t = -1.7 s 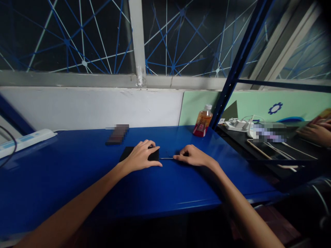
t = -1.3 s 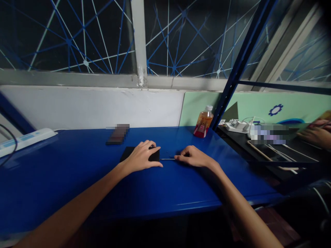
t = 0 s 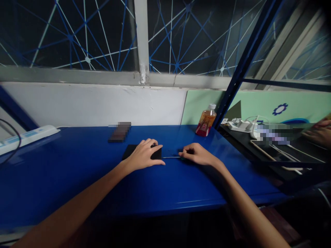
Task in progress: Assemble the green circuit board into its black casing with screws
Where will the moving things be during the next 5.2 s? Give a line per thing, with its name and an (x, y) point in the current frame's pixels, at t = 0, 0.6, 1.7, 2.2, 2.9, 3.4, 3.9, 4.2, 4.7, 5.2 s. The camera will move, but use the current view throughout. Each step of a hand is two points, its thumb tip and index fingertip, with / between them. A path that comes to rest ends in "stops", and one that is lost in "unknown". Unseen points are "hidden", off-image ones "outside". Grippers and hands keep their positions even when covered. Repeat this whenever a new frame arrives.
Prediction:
left hand: (165, 164)/(164, 147) (165, 164)/(165, 147) (165, 164)/(164, 147) (165, 164)/(164, 147) (165, 164)/(164, 147) (165, 164)/(164, 147) (165, 164)/(164, 147) (165, 164)/(164, 147) (165, 164)/(167, 151) (164, 156)/(163, 158)
right hand: (179, 153)/(188, 161) (179, 162)/(185, 160) (180, 161)/(186, 163) (180, 155)/(184, 160) (180, 157)/(184, 159) (180, 165)/(186, 160) (181, 165)/(187, 160) (180, 156)/(184, 161) (182, 163)/(186, 157) (183, 162)/(187, 156)

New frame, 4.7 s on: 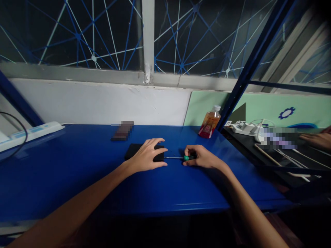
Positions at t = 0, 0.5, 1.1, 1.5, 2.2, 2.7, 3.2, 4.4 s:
green and black screwdriver: (186, 158) (186, 157) (191, 149) (191, 149) (189, 145) (184, 140) (192, 151) (192, 151)
black casing shell: (145, 155) (144, 154) (144, 154) (146, 155) (149, 154) stops
green circuit board on black base plate: (145, 152) (144, 151) (144, 151) (146, 152) (149, 151) (153, 150) (151, 152) (151, 153)
left hand: (167, 164)/(169, 152) (166, 157)/(165, 158) (166, 153)/(169, 144) (165, 162)/(165, 148) (166, 160)/(166, 146) (155, 152)/(155, 134) (150, 161)/(149, 148) (151, 160)/(147, 151)
right hand: (185, 164)/(188, 158) (185, 164)/(189, 157) (186, 152)/(194, 152) (187, 151)/(194, 152) (190, 147)/(189, 140) (186, 140)/(193, 134) (156, 144)/(160, 137) (154, 164)/(158, 147)

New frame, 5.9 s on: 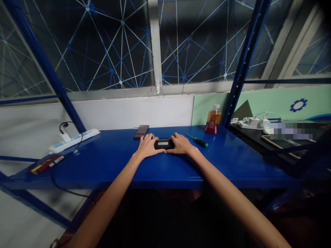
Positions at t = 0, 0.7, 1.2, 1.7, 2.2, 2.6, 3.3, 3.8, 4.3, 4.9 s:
green circuit board on black base plate: (163, 143) (163, 147) (164, 147) (162, 147) (163, 147) (163, 148) (164, 147) (164, 150) stops
left hand: (165, 151)/(159, 142) (163, 148)/(160, 142) (158, 147)/(154, 142) (156, 138)/(154, 144) (158, 142)/(156, 143) (157, 140)/(156, 142) (158, 139)/(156, 142) (157, 141)/(156, 143) (158, 145)/(156, 142) (153, 157)/(152, 146)
right hand: (165, 153)/(171, 142) (166, 155)/(171, 143) (167, 155)/(172, 143) (167, 155)/(171, 143) (167, 154)/(171, 143) (167, 154)/(172, 143) (169, 155)/(173, 144) (170, 157)/(173, 145) (171, 159)/(172, 146) (175, 156)/(179, 146)

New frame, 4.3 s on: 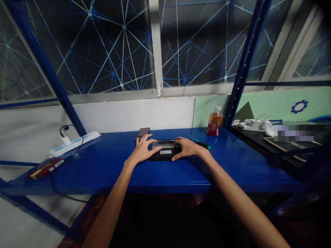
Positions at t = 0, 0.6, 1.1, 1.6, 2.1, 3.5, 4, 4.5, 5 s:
left hand: (160, 148)/(158, 144) (155, 160)/(154, 148) (156, 157)/(156, 150) (157, 160)/(154, 150) (152, 150)/(152, 153) (154, 154)/(152, 157) (156, 152)/(156, 145) stops
right hand: (173, 161)/(174, 148) (177, 159)/(181, 148) (177, 160)/(180, 150) (177, 160)/(179, 149) (179, 152)/(177, 148) unknown

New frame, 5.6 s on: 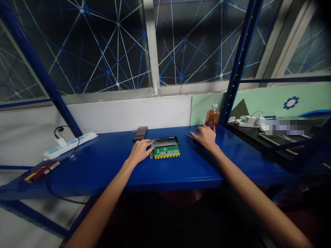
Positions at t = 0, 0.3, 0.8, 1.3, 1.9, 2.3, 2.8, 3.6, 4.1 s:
green and black screwdriver: (192, 138) (194, 139) (182, 123) (176, 125) (175, 126) (175, 128) stops
black casing shell: (165, 141) (165, 140) (175, 142) stops
left hand: (153, 147)/(154, 144) (153, 147)/(154, 144) (156, 131)/(158, 128) (173, 135)/(173, 138) (176, 140)/(178, 139) (174, 141)/(178, 141) (173, 141)/(177, 141) stops
right hand: (191, 133)/(197, 133) (193, 139)/(198, 138) (180, 125)/(184, 125) (173, 124)/(177, 124) (171, 125)/(173, 123) (170, 126)/(172, 123) (171, 126)/(171, 123) (170, 131)/(171, 129) (169, 131)/(171, 132)

